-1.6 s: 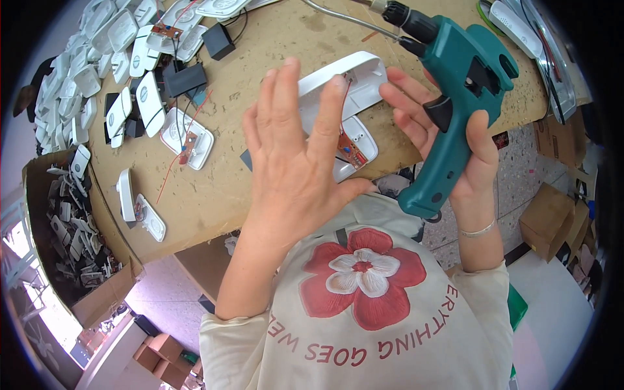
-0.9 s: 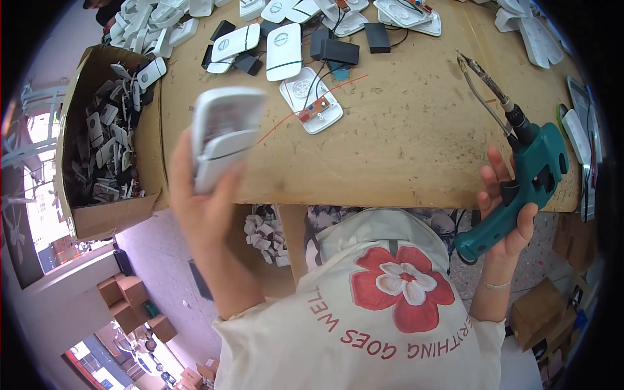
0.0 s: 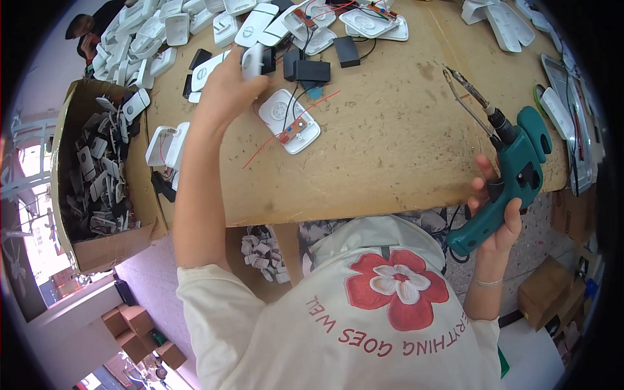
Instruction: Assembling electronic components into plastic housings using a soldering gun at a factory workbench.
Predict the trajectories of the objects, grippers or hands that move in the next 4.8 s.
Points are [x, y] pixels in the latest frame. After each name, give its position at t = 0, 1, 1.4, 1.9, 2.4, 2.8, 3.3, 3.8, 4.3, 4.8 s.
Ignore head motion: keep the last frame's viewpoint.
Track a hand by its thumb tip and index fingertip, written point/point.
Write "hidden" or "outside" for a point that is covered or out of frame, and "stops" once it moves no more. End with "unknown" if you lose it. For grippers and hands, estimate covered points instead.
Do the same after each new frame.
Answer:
teal soldering gun: [512, 180] [540, 187] [542, 216] [549, 228] [556, 252] [556, 255] [555, 256] [552, 255] [546, 250] [548, 257]
white plastic housing with plug prongs: [558, 112] [558, 112] [558, 112] [558, 112] [562, 133] [553, 104] [546, 84] [543, 103] [498, 133] [491, 128]
white logo cover with circuit board: [253, 61] [300, 130] stops
empty white plastic housing: hidden [531, 36] [531, 36] [505, 64] [497, 51] stops
empty white plastic housing: hidden [518, 39] [518, 39] [476, 53] [476, 63] [476, 72] [476, 83] stops
left hand: [258, 73]/[244, 58] [431, 119]/[432, 92] [525, 27]/[517, 6] [477, 51]/[453, 25] [560, 118]/[564, 115] [556, 89]/[560, 89] [549, 66]/[553, 70] [544, 77]/[547, 82] [489, 114]/[493, 106] [467, 114]/[475, 97]
right hand: [518, 202]/[496, 153] [542, 214]/[527, 166] [537, 245]/[539, 196] [544, 261]/[549, 211] [547, 280]/[559, 234] [546, 282]/[558, 236] [545, 283]/[556, 235] [543, 281]/[551, 233] [541, 273]/[543, 227] [542, 279]/[546, 232]

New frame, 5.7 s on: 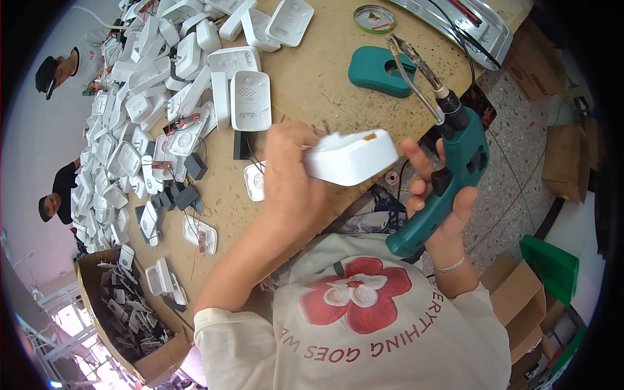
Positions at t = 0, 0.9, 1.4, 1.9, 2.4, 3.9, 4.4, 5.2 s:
teal soldering gun: [460, 161] [469, 158] [467, 173] [491, 159] [406, 124] [334, 90] [326, 85] [348, 67]
white plastic housing with plug prongs: [351, 157] [419, 185] [399, 190] [435, 235] [394, 230] [370, 193] [368, 189] [364, 163]
left hand: [312, 164]/[315, 141] [331, 226]/[318, 198] [365, 202]/[369, 180] [434, 225]/[438, 213] [391, 216]/[390, 201] [353, 178]/[351, 168] [348, 176]/[346, 166] [358, 145]/[360, 143]
right hand: [481, 192]/[433, 135] [494, 198]/[446, 139] [494, 208]/[445, 154] [494, 194]/[461, 136] [471, 205]/[452, 174] [386, 30]/[387, 29] [384, 14]/[383, 11] [458, 101]/[454, 96]

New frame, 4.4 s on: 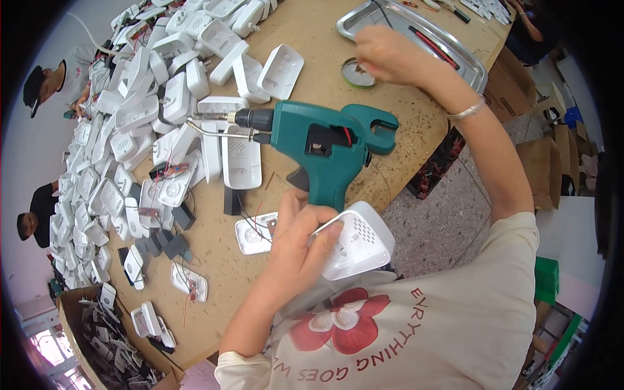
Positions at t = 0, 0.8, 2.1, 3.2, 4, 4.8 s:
teal soldering gun: [317, 144] [339, 128] [351, 130] [362, 136] [318, 137] [328, 126]
white plastic housing with plug prongs: [355, 241] [353, 218] [318, 226] [328, 221] [308, 227] [310, 220]
small amber rosin piece: hidden [430, 149] [398, 219] [425, 223] [361, 73] hidden
left hand: [337, 231]/[335, 221] [347, 203]/[347, 200] [309, 181]/[322, 163] [333, 198]/[337, 213] [318, 208]/[310, 214] [319, 198]/[313, 205]
right hand: [369, 66]/[369, 63] [437, 157]/[433, 153] [400, 225]/[417, 217] [427, 223]/[431, 213] [371, 76]/[367, 69] [369, 83]/[365, 75]

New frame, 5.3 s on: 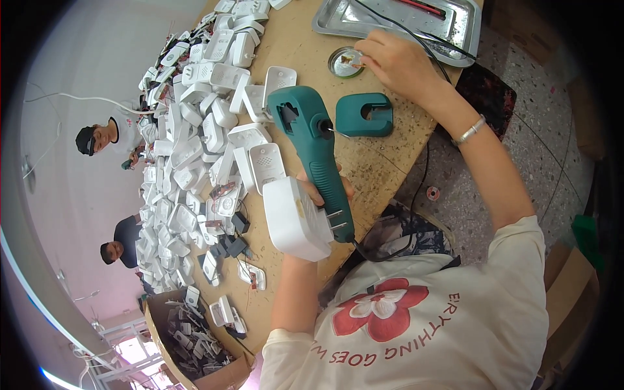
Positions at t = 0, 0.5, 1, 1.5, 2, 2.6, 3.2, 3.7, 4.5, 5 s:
teal soldering gun: [308, 132] [387, 154] [529, 179] [490, 217] [535, 137] outside [437, 3] [424, 4] stops
white plastic housing with plug prongs: [296, 218] [395, 249] [339, 191] [319, 184] stops
left hand: [308, 198]/[315, 205] [385, 235]/[384, 225] [320, 192]/[316, 183] [402, 244]/[384, 202] [393, 248]/[379, 214] [369, 216]/[359, 189] [366, 222]/[358, 197] [280, 249]/[270, 234] [268, 255]/[259, 242] [341, 208]/[314, 164]
right hand: [368, 57]/[364, 51] [408, 209]/[381, 183] [523, 193]/[495, 142] [475, 231]/[467, 162] [534, 137]/[508, 107] outside outside outside unknown

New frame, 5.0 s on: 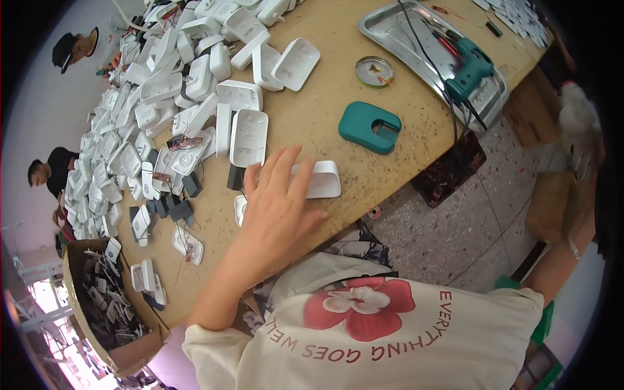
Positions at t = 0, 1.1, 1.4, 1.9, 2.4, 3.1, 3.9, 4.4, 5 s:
white plastic housing with plug prongs: [314, 179] [316, 229] [314, 232] [312, 229] [311, 222] [309, 226] [293, 202] [306, 191] [324, 205]
white work glove: [579, 119] [359, 230] [347, 249] [344, 247] [348, 249] [358, 253] [368, 251] [344, 262] [367, 235]
left hand: [317, 212]/[313, 161] [288, 241]/[319, 189] [297, 249]/[319, 190] [302, 244]/[313, 195] [306, 233]/[312, 195] [279, 230]/[317, 188] [319, 205]/[274, 153] [286, 173]/[278, 162] [304, 204]/[305, 177]

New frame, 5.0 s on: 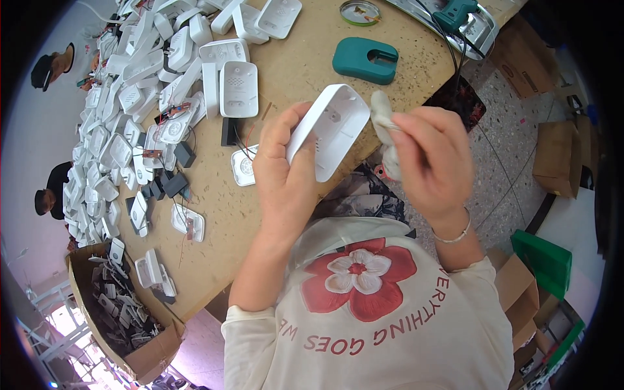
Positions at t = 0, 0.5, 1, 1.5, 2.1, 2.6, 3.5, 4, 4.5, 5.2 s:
teal soldering gun: [455, 13] [455, 13] [455, 13] [455, 13] [455, 13] [455, 13] [455, 13] [455, 13] [455, 13] [464, 2]
white plastic housing with plug prongs: [330, 131] [339, 141] [335, 142] [328, 136] [327, 137] [331, 140] [313, 129] [302, 114] stops
white work glove: [387, 136] [355, 117] [353, 117] [350, 118] [344, 121] [442, 57] [522, 19] outside hidden hidden
left hand: [307, 137]/[304, 109] [323, 146]/[325, 117] [318, 152]/[324, 120] [307, 151]/[313, 115] [305, 155]/[312, 117] [311, 152]/[319, 119] [288, 132]/[294, 113] [285, 129]/[279, 97] outside [239, 222]/[217, 205]
right hand: [402, 129]/[402, 114] [365, 137]/[361, 115] [355, 142]/[346, 122] [363, 134]/[353, 120] [358, 144]/[350, 128] [351, 139]/[343, 124] unknown

